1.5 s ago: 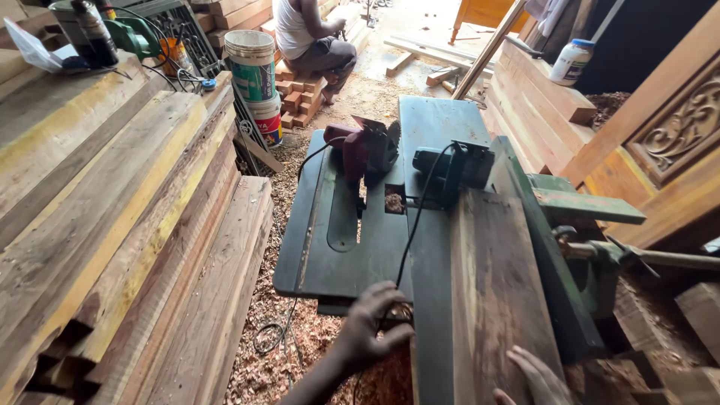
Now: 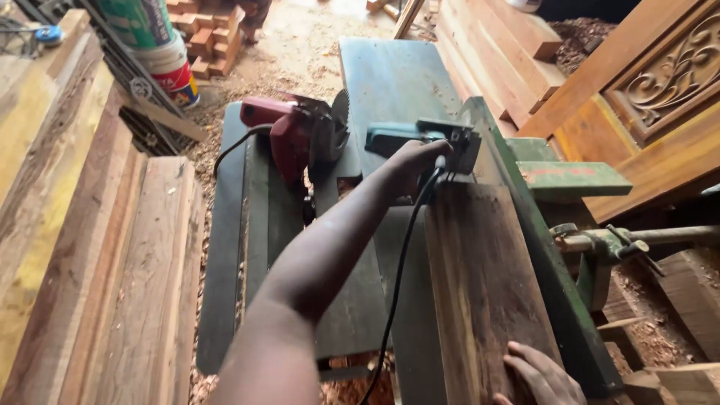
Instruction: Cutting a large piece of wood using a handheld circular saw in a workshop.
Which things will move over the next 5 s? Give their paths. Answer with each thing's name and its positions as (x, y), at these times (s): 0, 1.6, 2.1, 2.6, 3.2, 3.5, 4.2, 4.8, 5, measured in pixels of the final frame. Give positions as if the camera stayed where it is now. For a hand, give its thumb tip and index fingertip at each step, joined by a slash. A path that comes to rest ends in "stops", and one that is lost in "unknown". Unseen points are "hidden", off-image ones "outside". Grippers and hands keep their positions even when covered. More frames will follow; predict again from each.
teal handheld circular saw: (433, 149) outside outside outside outside outside outside (464, 388) (465, 377)
large brown wooden beam: (489, 292) (489, 292) (467, 306) (462, 306) (404, 300) (404, 293) (390, 288) (382, 283) (379, 280)
left hand: (450, 151)/(447, 159) outside outside/(551, 386) (453, 392)/(448, 346) (385, 311)/(381, 290) (398, 301)/(388, 280) (398, 304)/(386, 283) (392, 311)/(383, 288) (392, 313)/(382, 289)
right hand: (496, 393)/(507, 355) outside unknown

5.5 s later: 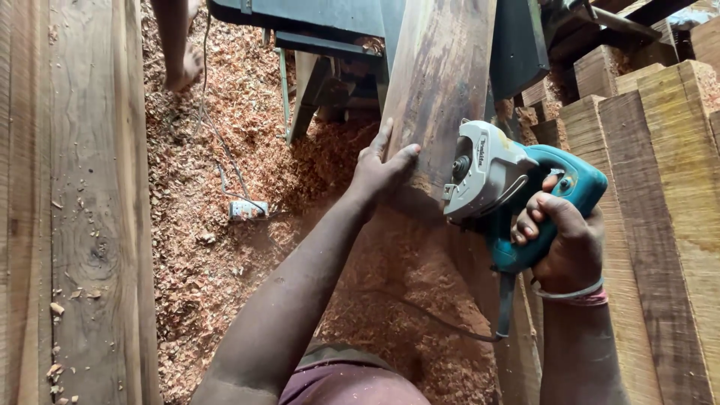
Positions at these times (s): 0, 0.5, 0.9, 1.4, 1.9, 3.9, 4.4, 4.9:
teal handheld circular saw: (518, 189) (523, 185) (503, 256) (487, 235) (492, 200) hidden (525, 336) (535, 320)
large brown wooden beam: (441, 92) (448, 94) (437, 99) (434, 101) (440, 94) (402, 94) (447, 138) (421, 145)
left hand: (416, 149)/(391, 121) (420, 143)/(393, 117) (411, 131)/(395, 116) (416, 133)/(395, 117) (416, 146)/(398, 128) (334, 192)/(378, 209) (418, 244)/(385, 185) (403, 200)/(377, 143)
right hand: (545, 199)/(548, 183) (549, 199)/(544, 176) (533, 275)/(533, 249) (509, 252)/(508, 224) (519, 215)/(523, 199) unknown

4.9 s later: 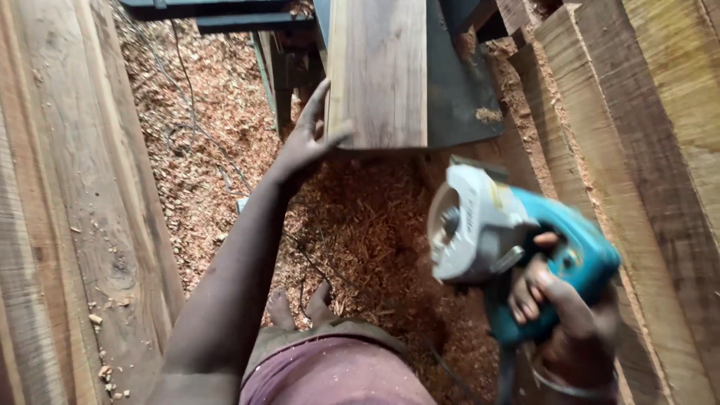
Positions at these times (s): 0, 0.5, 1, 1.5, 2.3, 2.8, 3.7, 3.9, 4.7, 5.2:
teal handheld circular saw: (515, 245) (448, 187) (448, 154) (450, 154) (461, 131) (457, 103) (431, 141) (425, 133) (434, 79) (431, 44)
large brown wooden beam: (378, 73) (370, 64) (368, 59) (365, 63) (366, 45) (364, 29) (400, 22) (394, 20) outside outside
left hand: (360, 136)/(327, 78) (349, 112)/(322, 64) (356, 101)/(326, 54) (358, 129)/(325, 80) (361, 152)/(327, 103) (360, 139)/(329, 93) (368, 43)/(352, 17) stops
right hand: (547, 280)/(546, 239) (474, 207)/(476, 172) (481, 170)/(483, 151) (483, 163)/(486, 144) (492, 133)/(495, 113) (487, 96)/(488, 76) (460, 164)/(464, 138) (456, 150)/(461, 127) (467, 85)/(468, 63) (462, 44)/(467, 22)

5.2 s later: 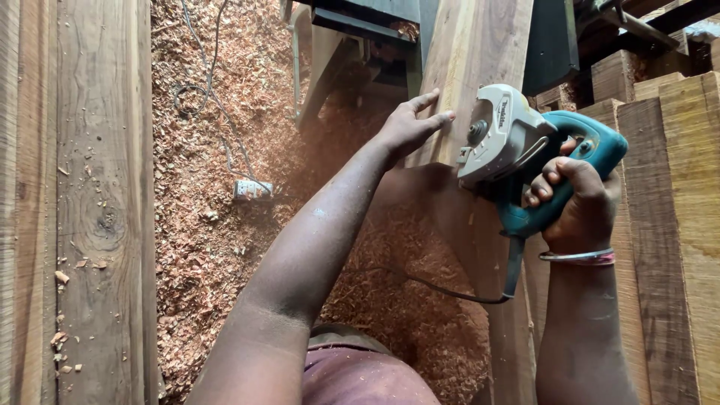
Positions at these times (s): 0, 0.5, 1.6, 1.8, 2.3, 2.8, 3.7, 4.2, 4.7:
teal handheld circular saw: (532, 152) (535, 136) (532, 189) (536, 182) (538, 165) (544, 148) (523, 235) (524, 219) (525, 202)
large brown wooden beam: (475, 70) (478, 61) (485, 70) (485, 59) (484, 56) (482, 52) (485, 89) (487, 85) (484, 81)
left hand: (452, 117)/(437, 91) (452, 120)/(437, 95) (460, 111)/(443, 84) (457, 115)/(442, 88) (458, 122)/(441, 95) (457, 123)/(441, 96) (459, 104)/(445, 79) (464, 97)/(449, 71) (460, 96)/(447, 74)
right hand: (562, 162)/(567, 146) (565, 143)/(566, 122) (563, 209)/(570, 191) (567, 195)/(574, 179) (570, 176)/(575, 162) (575, 155)/(574, 133) (555, 256)/(560, 236) (555, 243)/(558, 214) (555, 225)/(560, 208)

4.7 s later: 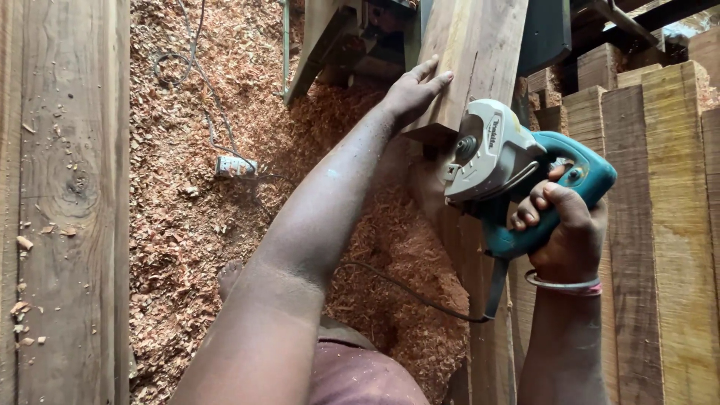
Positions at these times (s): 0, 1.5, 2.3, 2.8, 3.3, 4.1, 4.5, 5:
teal handheld circular saw: (522, 169) (523, 117) (486, 296) (396, 291) (168, 278) hidden hidden (239, 247)
large brown wooden beam: (472, 62) (454, 55) (456, 16) stops
left hand: (451, 75)/(436, 55) (403, 134)/(406, 121) (217, 353)/(215, 354) (336, 331)/(334, 330) unknown
right hand: (552, 189)/(555, 172) (551, 119)/(550, 95) (517, 296)/(508, 283) unknown

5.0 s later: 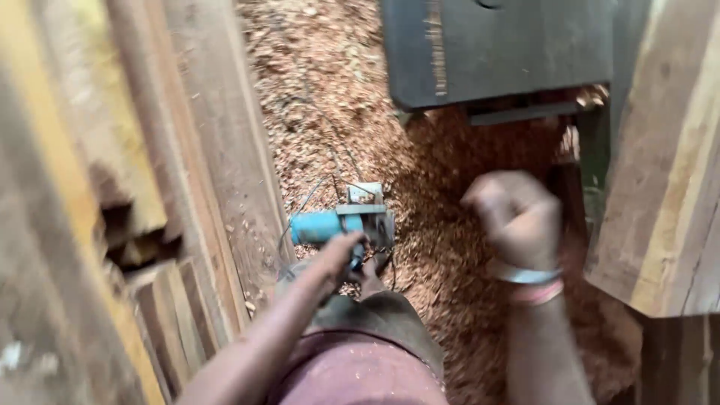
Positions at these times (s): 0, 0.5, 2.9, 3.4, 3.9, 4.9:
teal handheld circular saw: (347, 231) (442, 344) outside outside outside outside
left hand: (362, 237)/(369, 245) outside/(448, 389) unknown
right hand: (480, 199)/(469, 206) (447, 359)/(425, 355) outside outside outside (475, 399)/(454, 398)

